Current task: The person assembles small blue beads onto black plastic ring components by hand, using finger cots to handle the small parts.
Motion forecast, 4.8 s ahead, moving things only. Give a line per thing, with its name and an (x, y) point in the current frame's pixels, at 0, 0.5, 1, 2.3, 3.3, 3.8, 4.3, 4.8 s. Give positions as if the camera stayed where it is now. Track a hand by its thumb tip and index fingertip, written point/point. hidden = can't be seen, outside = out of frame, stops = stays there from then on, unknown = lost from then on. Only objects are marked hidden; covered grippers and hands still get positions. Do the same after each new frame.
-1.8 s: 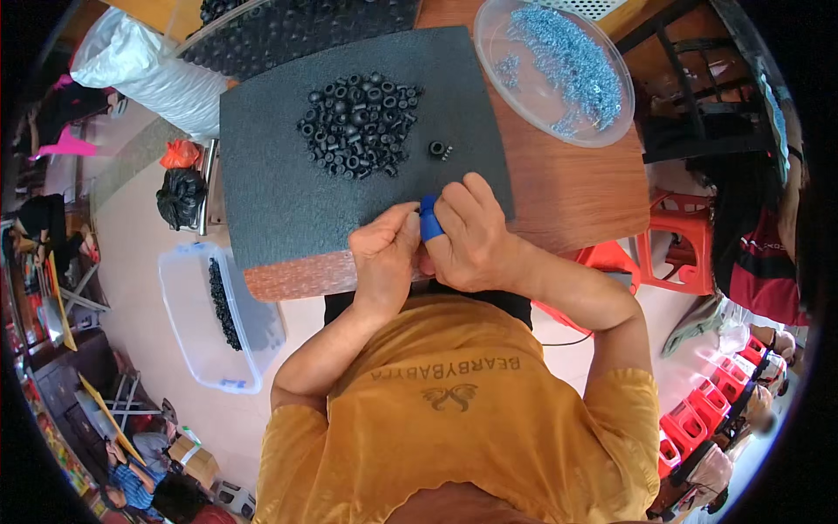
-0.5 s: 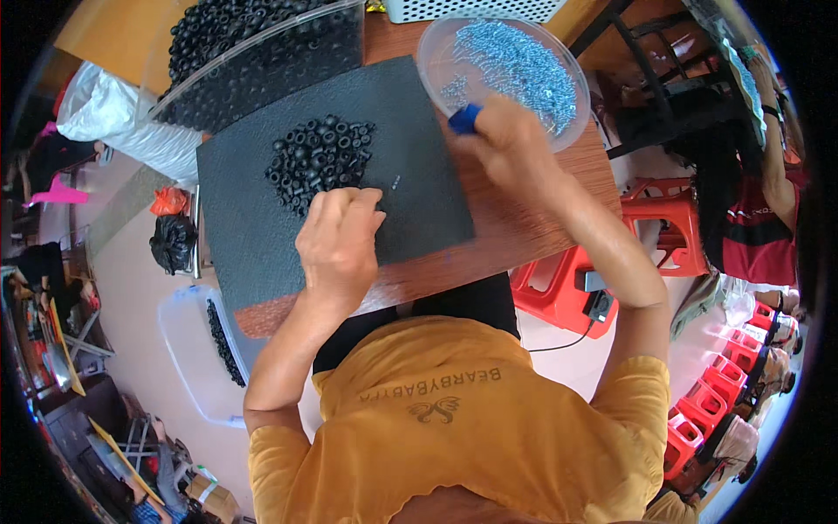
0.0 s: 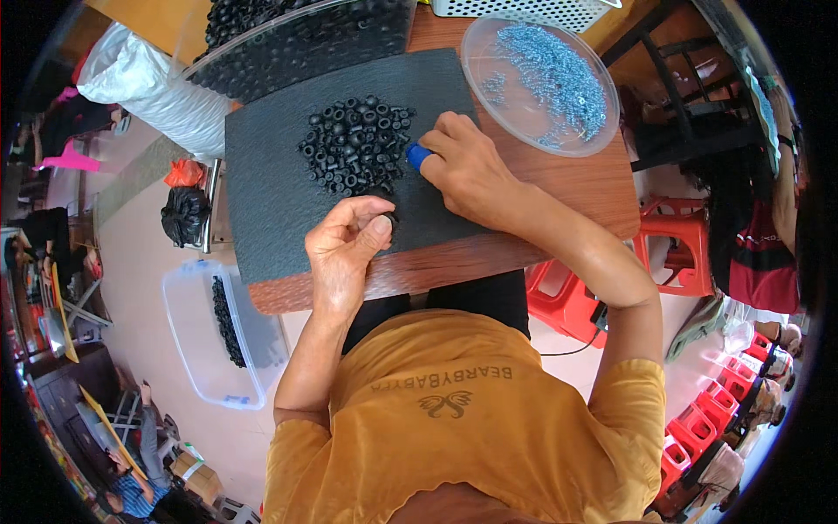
left hand: (389, 218)/(387, 206) (387, 215)/(385, 201) (385, 215)/(386, 199) (412, 223)/(412, 205) (402, 229)/(407, 216) (400, 223)/(405, 212) (392, 211)/(395, 201) (394, 207)/(397, 192)
right hand: (439, 176)/(436, 172) (411, 161)/(411, 146) (407, 165)/(407, 152) (419, 211)/(430, 210) (417, 143)/(429, 136) (408, 139)/(414, 132) (431, 200)/(434, 183) (421, 218)/(429, 202)

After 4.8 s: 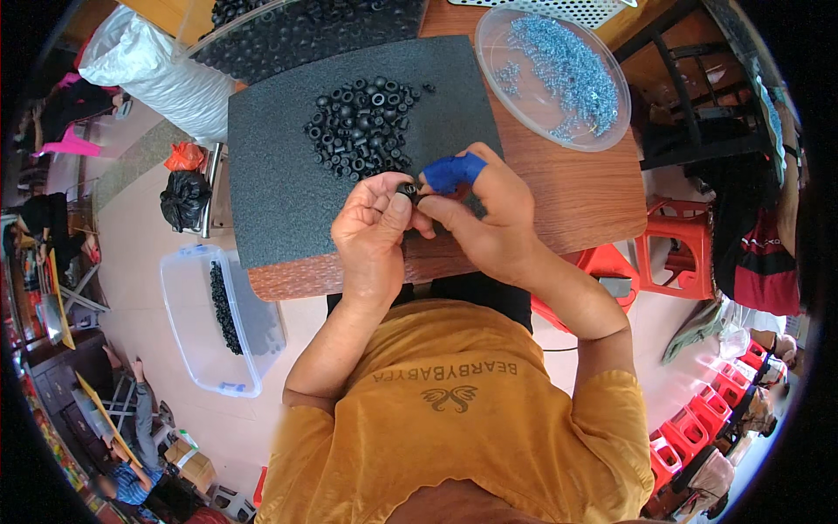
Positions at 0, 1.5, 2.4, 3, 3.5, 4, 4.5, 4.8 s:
black plastic ring: (407, 193) (416, 200) (415, 197) (420, 201) stops
left hand: (403, 191)/(406, 177) (418, 205)/(421, 187) (417, 200)/(422, 188) (421, 204)/(423, 188) (422, 204)/(426, 193) (415, 197)/(424, 201) (413, 187)/(418, 187) (407, 186)/(421, 185)
right hand: (430, 204)/(440, 188) (431, 194)/(437, 182) (435, 200)/(440, 182) (441, 194)/(443, 180) (443, 200)/(445, 191) (437, 203)/(452, 196) (420, 216)/(447, 207) (424, 213)/(448, 206)

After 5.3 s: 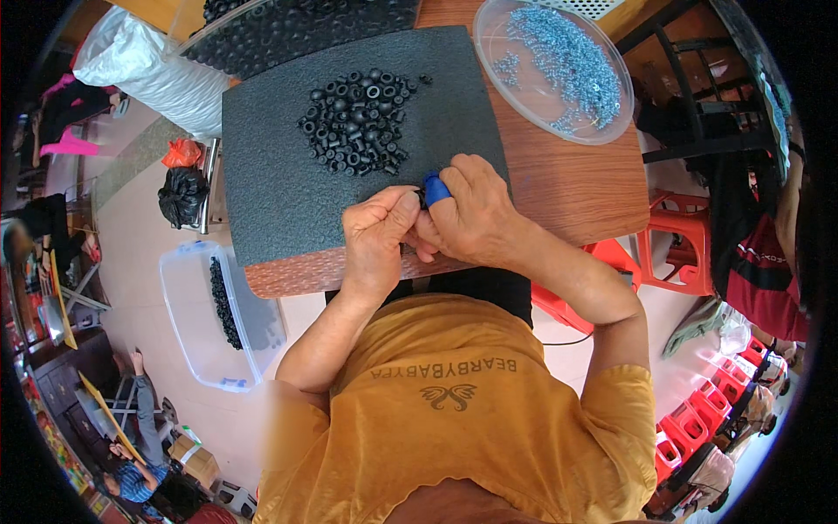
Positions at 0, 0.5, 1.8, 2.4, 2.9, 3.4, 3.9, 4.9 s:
black plastic ring: hidden hidden hidden hidden (440, 174) (434, 183) (430, 188) (391, 215)
left hand: (409, 194)/(429, 196) (416, 200)/(432, 202) (390, 118)/(395, 113) (434, 179)/(450, 164) (439, 182)/(438, 158) (425, 191)/(436, 161) (429, 199)/(429, 162) (387, 225)/(387, 201)
right hand: (428, 217)/(447, 212) (429, 227)/(451, 217) (513, 82)/(521, 77) (516, 90)/(528, 82) (532, 106)/(546, 100) (461, 185)/(459, 165) (448, 190)/(446, 170) (432, 134)/(436, 118)

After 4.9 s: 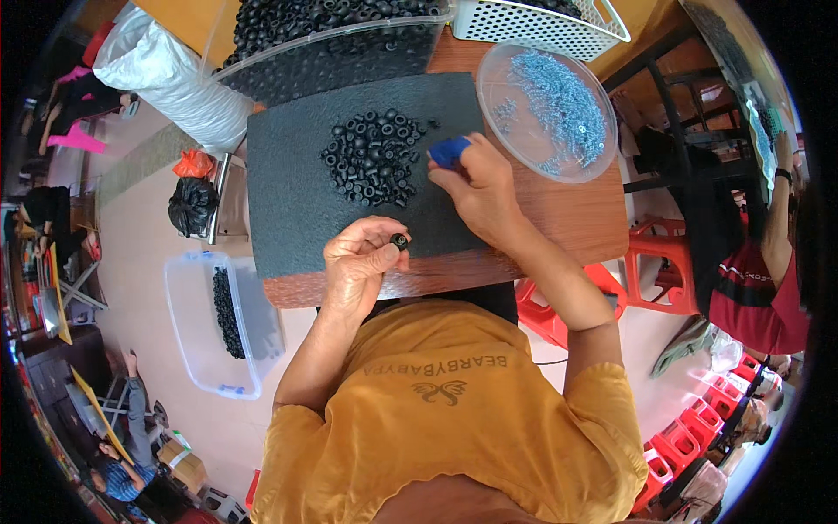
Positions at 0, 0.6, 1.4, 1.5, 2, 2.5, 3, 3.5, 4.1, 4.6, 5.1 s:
black plastic ring: (399, 241) (395, 231) (420, 233) (421, 230) (419, 224) (419, 225) (419, 230) (427, 226) (428, 228) (428, 229) hidden
left hand: (396, 249)/(396, 228) (391, 234)/(397, 219) (402, 216)/(422, 218) (404, 217)/(422, 217) (422, 231)/(423, 210) (426, 235)/(423, 213) (429, 236)/(427, 219) (415, 224)/(421, 224) (418, 215)/(427, 211) (416, 222)/(434, 230) (424, 223)/(439, 230)
right hand: (437, 172)/(441, 158) (434, 170)/(439, 161) (438, 220)/(441, 204) (438, 224)/(441, 209) (439, 220)/(445, 207) (437, 223)/(440, 205) (434, 232)/(437, 221) (440, 241)/(451, 222) (434, 229)/(443, 210) (433, 235)/(444, 218) (436, 237)/(444, 227)

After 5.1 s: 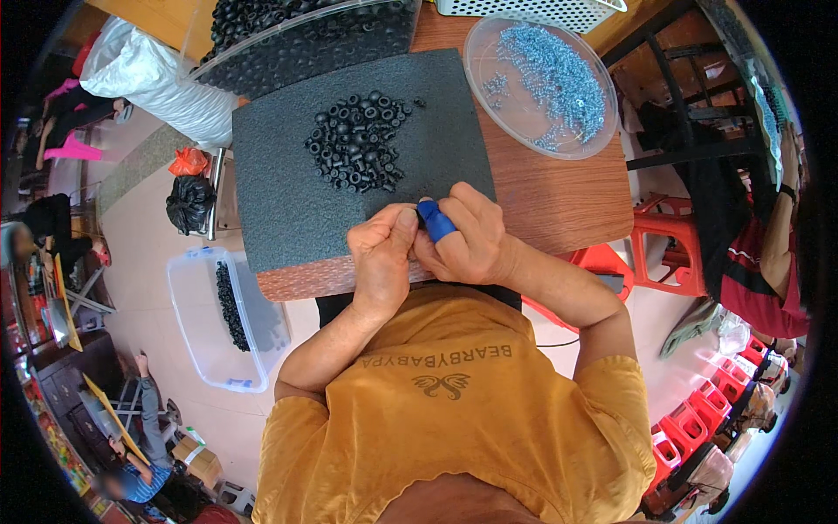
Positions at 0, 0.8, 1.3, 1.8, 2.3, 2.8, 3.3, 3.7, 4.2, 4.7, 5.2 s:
black plastic ring: hidden hidden (423, 206) (418, 216) (424, 226) hidden hidden hidden hidden hidden hidden
left hand: (411, 208)/(428, 215) (414, 211)/(422, 201) (411, 205)/(422, 200) (412, 216)/(430, 216) (416, 221)/(434, 225) (409, 211)/(428, 220) (407, 207)/(426, 219) (393, 213)/(411, 213) (284, 518)/outside (339, 468)/(412, 435) (376, 210)/(363, 197)
right hand: (425, 222)/(432, 212) (423, 219)/(439, 211) (421, 215)/(447, 211) (424, 225)/(442, 214) (426, 232)/(452, 234) (433, 238)/(449, 233) (434, 241)/(447, 233) (478, 88)/(511, 94) outside (427, 144)/(443, 135) (381, 161)/(383, 138)

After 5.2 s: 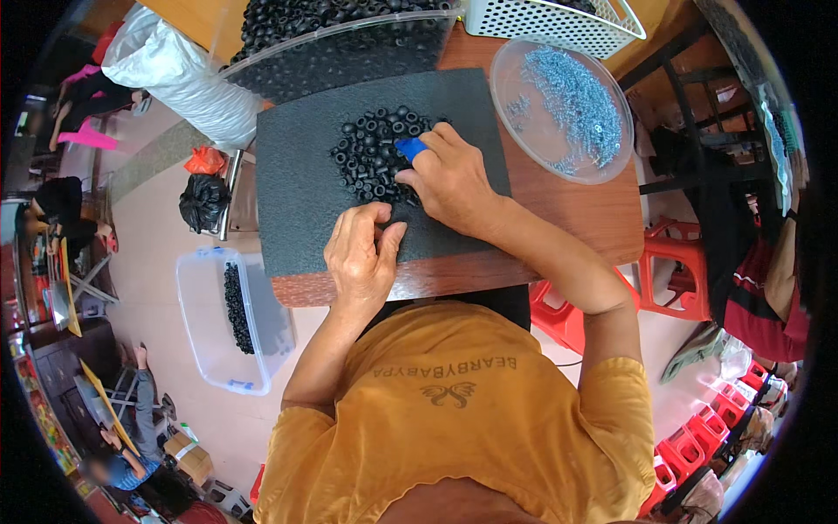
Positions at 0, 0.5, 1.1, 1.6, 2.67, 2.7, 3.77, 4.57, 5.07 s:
black plastic ring: hidden hidden hidden (415, 195) (444, 224) (444, 223) (440, 224) (440, 218) (433, 220)
left hand: (397, 224)/(386, 211) (396, 211)/(385, 204) (391, 184)/(398, 176) (408, 194)/(410, 181) (441, 221)/(449, 212) (440, 220)/(448, 212) (436, 220)/(444, 214) (436, 214)/(444, 206) (432, 221)/(437, 206)
right hand: (405, 176)/(408, 154) (394, 161)/(397, 157) (411, 176)/(425, 166) (436, 206)/(437, 178) (524, 129)/(535, 124) (521, 128)/(532, 125) (543, 118)/(559, 121) (503, 170)/(514, 157) (451, 222)/(449, 203)

